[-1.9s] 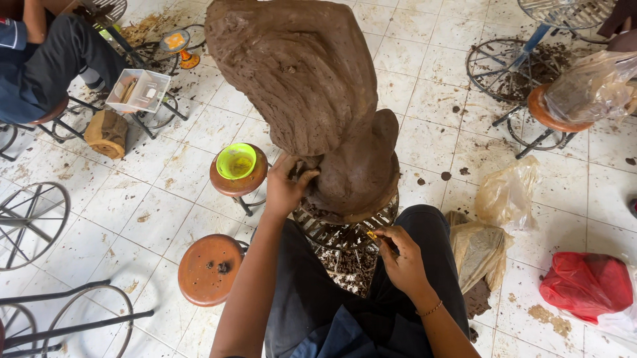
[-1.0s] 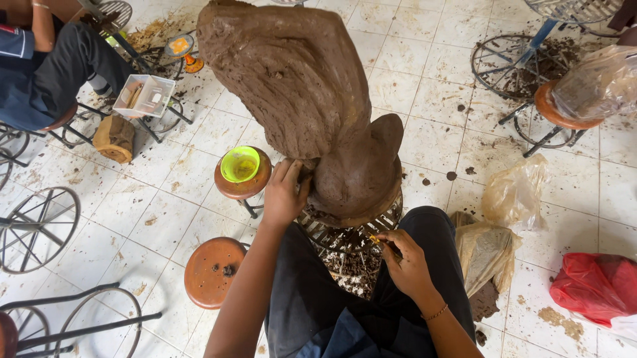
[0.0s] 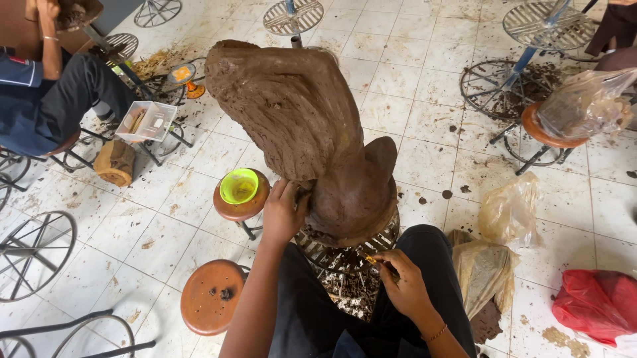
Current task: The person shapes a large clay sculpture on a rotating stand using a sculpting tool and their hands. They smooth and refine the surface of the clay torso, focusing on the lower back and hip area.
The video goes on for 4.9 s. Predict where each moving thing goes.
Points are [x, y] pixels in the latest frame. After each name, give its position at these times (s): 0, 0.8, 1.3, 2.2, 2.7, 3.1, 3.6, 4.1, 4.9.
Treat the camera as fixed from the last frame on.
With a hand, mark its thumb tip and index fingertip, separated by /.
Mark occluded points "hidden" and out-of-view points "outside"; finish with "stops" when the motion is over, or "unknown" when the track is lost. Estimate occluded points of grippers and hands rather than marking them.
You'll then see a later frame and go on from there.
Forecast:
large brown clay figure sculpture: [317, 144] [315, 138] [331, 136] [358, 130] [359, 125] [358, 130] [350, 139] [346, 142] [342, 138]
small yellow sculpting tool: [372, 261] [367, 260] [367, 218] [390, 199] [394, 193] [400, 197] [386, 224] [373, 227] [371, 231]
left hand: [305, 195]/[299, 186] [312, 204]/[305, 192] [336, 213]/[330, 200] [368, 215]/[364, 182] [374, 209]/[365, 175] [370, 229]/[362, 203] [359, 236]/[354, 196] [342, 228]/[336, 195] [334, 244]/[341, 207]
right hand: [380, 266]/[373, 256] [376, 266]/[369, 257] [369, 225]/[367, 208] [384, 206]/[378, 177] [390, 197]/[381, 180] [392, 194]/[383, 189] [377, 213]/[377, 195] [366, 218]/[361, 197] [367, 232]/[361, 201]

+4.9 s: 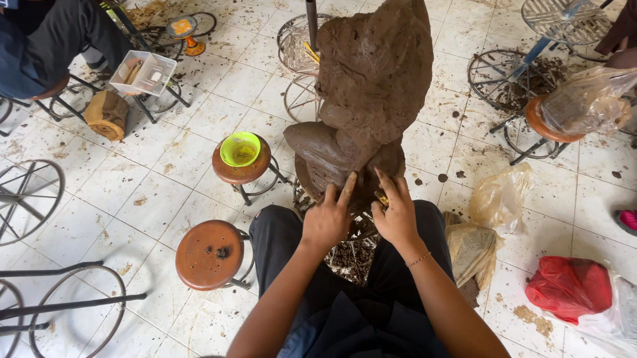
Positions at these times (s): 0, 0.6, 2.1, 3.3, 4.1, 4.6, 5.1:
small yellow sculpting tool: [382, 200] [373, 199] [406, 190] [381, 201] [380, 206] [377, 206] [367, 206]
left hand: [344, 210]/[355, 174] [353, 198]/[345, 168] [356, 239]/[360, 230] [357, 247]/[363, 239] [358, 250]/[362, 243] [360, 255]/[363, 246] [362, 254]/[366, 246]
right hand: [377, 201]/[377, 169] [368, 198]/[364, 166] [400, 189]/[399, 162] [376, 200]/[371, 174] [370, 198]/[371, 174] [369, 200]/[370, 177] [359, 206]/[358, 176]

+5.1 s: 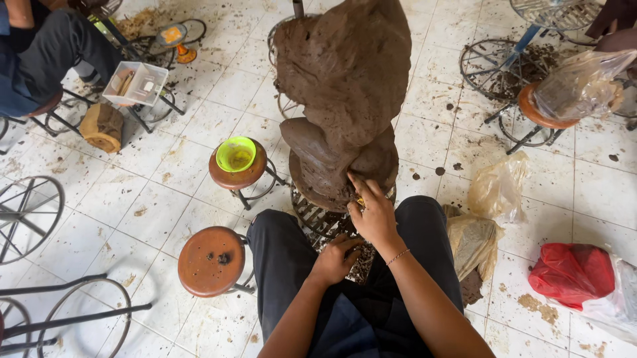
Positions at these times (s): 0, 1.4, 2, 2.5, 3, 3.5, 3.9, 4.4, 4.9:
large brown clay figure sculpture: [343, 104] [340, 109] [340, 107] [338, 106] [338, 106] [339, 99] [337, 103] [337, 102] [323, 96]
small yellow sculpting tool: [360, 202] [347, 209] [344, 201] [343, 207] [345, 201] [348, 204] [347, 206] [357, 223] [362, 226]
left hand: [359, 250]/[363, 242] [350, 245]/[347, 243] [342, 240]/[341, 240] [347, 244]/[340, 245] [349, 244]/[347, 241] [340, 230]/[340, 227] [326, 186]/[315, 175] [330, 171]/[314, 162] [302, 161]/[291, 152]
right hand: [353, 202]/[350, 173] [340, 210]/[342, 174] [336, 204]/[347, 162] [336, 210]/[339, 172] [339, 200]/[345, 164] [336, 199]/[346, 165] [338, 207]/[336, 177] [340, 218]/[343, 217] [351, 218]/[351, 219]

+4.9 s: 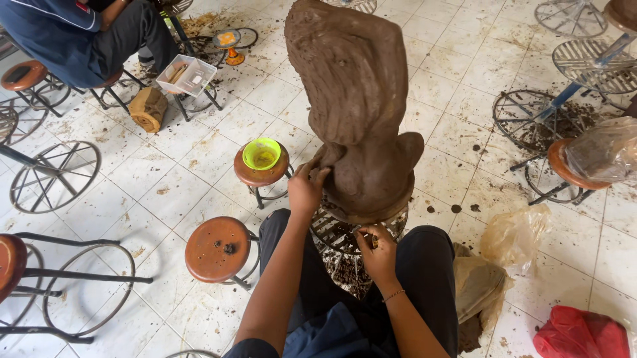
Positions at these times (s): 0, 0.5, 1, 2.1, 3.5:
large brown clay figure sculpture: [356, 111] [354, 113] [358, 117] [396, 122] [379, 125]
small yellow sculpting tool: [370, 239] [367, 238] [367, 238] [419, 193] [400, 203]
left hand: [325, 168]/[317, 158] [323, 160]/[319, 144] [323, 170]/[317, 163] [366, 211]/[358, 209] [356, 195]/[347, 191]
right hand: [360, 230]/[360, 230] [356, 234]/[356, 234] [357, 233]/[355, 230] [397, 184]/[401, 178] [368, 193]/[385, 201]

